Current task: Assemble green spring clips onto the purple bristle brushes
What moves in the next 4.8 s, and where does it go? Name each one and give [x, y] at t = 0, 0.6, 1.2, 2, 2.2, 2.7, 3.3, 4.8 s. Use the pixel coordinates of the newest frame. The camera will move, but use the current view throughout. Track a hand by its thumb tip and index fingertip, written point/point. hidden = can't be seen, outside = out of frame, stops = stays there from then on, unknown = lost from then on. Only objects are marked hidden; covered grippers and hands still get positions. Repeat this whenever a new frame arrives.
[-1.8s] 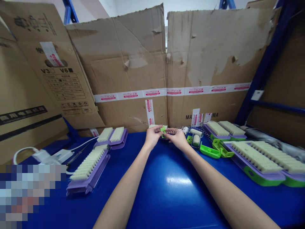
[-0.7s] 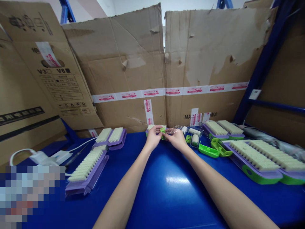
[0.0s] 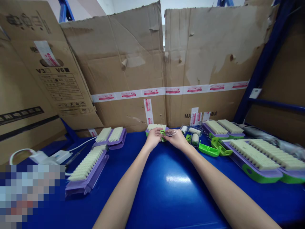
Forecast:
small green plastic clip: [163, 133] [163, 134] [163, 135] [162, 137] [162, 136] [161, 136] [161, 141] [164, 134]
metal coil spring: [170, 133] [168, 132] [169, 134] [167, 133] [167, 134] [165, 131] [164, 138] [163, 128]
left hand: [164, 135]/[164, 130] [166, 136]/[164, 131] [167, 139]/[166, 132] [162, 142]/[167, 134] [163, 142]/[167, 134] [163, 142]/[166, 134] [161, 145]/[168, 139] [166, 137]/[166, 134]
right hand: [164, 136]/[164, 138] [164, 139]/[163, 139] [164, 138]/[161, 137] [165, 139]/[162, 139] [165, 138]/[162, 139] [164, 140]/[162, 140] [164, 144]/[163, 141] [165, 129]/[167, 126]

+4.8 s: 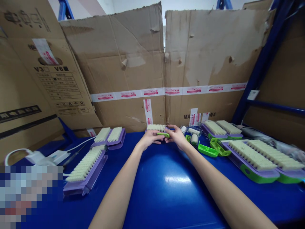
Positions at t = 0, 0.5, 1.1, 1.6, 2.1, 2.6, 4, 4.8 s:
small green plastic clip: [163, 134] [164, 130] [178, 124] [180, 124] [178, 118] [165, 127] [157, 131] [159, 132]
metal coil spring: [163, 128] [160, 115] [169, 115] [169, 118] [165, 117] [157, 126] [153, 128] hidden
purple bristle brush: [156, 128] [156, 128] [160, 130] [158, 133] [155, 125] [148, 129] [150, 131] [153, 132]
left hand: [166, 137]/[165, 135] [163, 131]/[165, 127] [165, 137]/[164, 126] [159, 140]/[156, 131] [155, 131]/[152, 119] [150, 134]/[144, 122] [152, 136]/[147, 123] [156, 137]/[152, 124]
right hand: [165, 129]/[167, 126] [163, 127]/[164, 124] [178, 121]/[179, 119] [179, 121]/[182, 118] [176, 122]/[178, 112] [166, 130]/[164, 119] [156, 134]/[156, 126] [158, 134]/[159, 129]

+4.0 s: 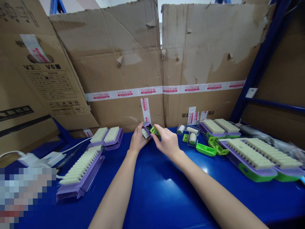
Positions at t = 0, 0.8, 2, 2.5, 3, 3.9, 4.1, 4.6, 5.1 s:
purple bristle brush: [147, 130] [151, 132] [151, 132] [152, 132] [151, 132] [151, 132] [150, 132] [151, 132] [155, 131]
left hand: [150, 136]/[144, 123] [153, 137]/[149, 123] [153, 137]/[150, 124] [153, 136]/[151, 124] [153, 136]/[149, 122] [153, 137]/[150, 124] [152, 136]/[148, 123] [155, 138]/[146, 125] [157, 139]/[151, 127]
right hand: [153, 134]/[153, 126] [155, 134]/[156, 129] [155, 132]/[156, 127] [155, 132]/[157, 126] [155, 131]/[156, 125] [154, 133]/[155, 127] [154, 134]/[154, 126] [159, 133]/[155, 126] [163, 133]/[156, 128]

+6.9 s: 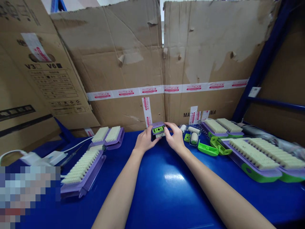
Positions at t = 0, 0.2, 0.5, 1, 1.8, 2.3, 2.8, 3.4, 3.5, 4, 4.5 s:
small green plastic clip: [158, 130] [158, 128] [155, 127] [156, 129] [156, 129] [155, 128] [156, 128] [157, 129] [156, 128] [153, 125] [151, 124]
purple bristle brush: [158, 130] [157, 129] [152, 129] stops
white roller with green ends: [183, 128] hidden hidden hidden [176, 132] [175, 139] [173, 136] [171, 132] [169, 133] [166, 135] [161, 140]
clear plastic cover: hidden hidden hidden hidden [174, 131] [168, 135] [164, 138] stops
left hand: [159, 137]/[153, 126] [159, 135]/[151, 128] [157, 134]/[152, 128] [158, 136]/[154, 128] [157, 135]/[153, 127] [157, 135]/[152, 127] [157, 135]/[153, 127] [158, 136]/[155, 127] [158, 135]/[154, 126] [156, 133]/[148, 123] [156, 132]/[146, 123]
right hand: [166, 128]/[163, 123] [173, 127]/[172, 123] [174, 133]/[176, 128] [170, 136]/[170, 132] [177, 131]/[173, 129] [170, 129]/[170, 131] [180, 127]/[181, 125] [170, 129]/[172, 120] [168, 130]/[171, 121] [165, 131]/[165, 125] [159, 136]/[158, 129]

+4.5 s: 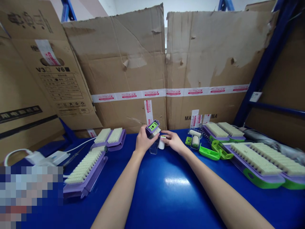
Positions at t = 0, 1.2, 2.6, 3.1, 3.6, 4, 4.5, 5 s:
purple bristle brush: [152, 130] [157, 133] [159, 137] [157, 135] [157, 131] [158, 133] [163, 135] [167, 133]
white roller with green ends: [162, 142] [162, 132] [161, 133] [157, 133] [156, 128] [159, 128] [163, 130] [164, 134]
left hand: [157, 134]/[148, 126] [158, 139]/[157, 128] [158, 141]/[158, 130] [158, 141]/[158, 128] [157, 136]/[160, 125] [159, 138]/[161, 127] [163, 137]/[165, 128] [162, 136]/[166, 131]
right hand: [161, 138]/[160, 132] [162, 134]/[159, 127] [165, 133]/[157, 129] [164, 134]/[157, 124] [166, 134]/[161, 120] [163, 134]/[165, 116] [165, 133]/[165, 123] [171, 133]/[165, 123]

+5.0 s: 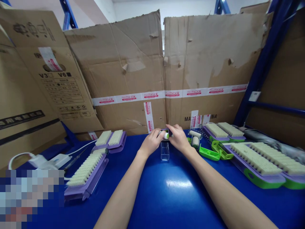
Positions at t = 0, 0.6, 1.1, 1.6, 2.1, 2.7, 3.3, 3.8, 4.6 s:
white roller with green ends: [164, 135] [163, 133] [155, 125] [156, 128] [150, 131] [150, 130] [152, 135] [153, 138] [153, 138]
left hand: [162, 138]/[166, 132] [160, 136]/[162, 131] [158, 127]/[155, 123] [160, 130]/[157, 128] [153, 129]/[152, 129] [153, 128]/[152, 129] [155, 134]/[152, 132] [157, 138]/[156, 133] [156, 137]/[155, 134]
right hand: [171, 134]/[165, 125] [168, 134]/[163, 127] [169, 131]/[172, 122] [160, 136]/[162, 122] [166, 146]/[166, 126] [167, 138]/[172, 123] [179, 129]/[175, 129] [182, 130]/[178, 132] unknown

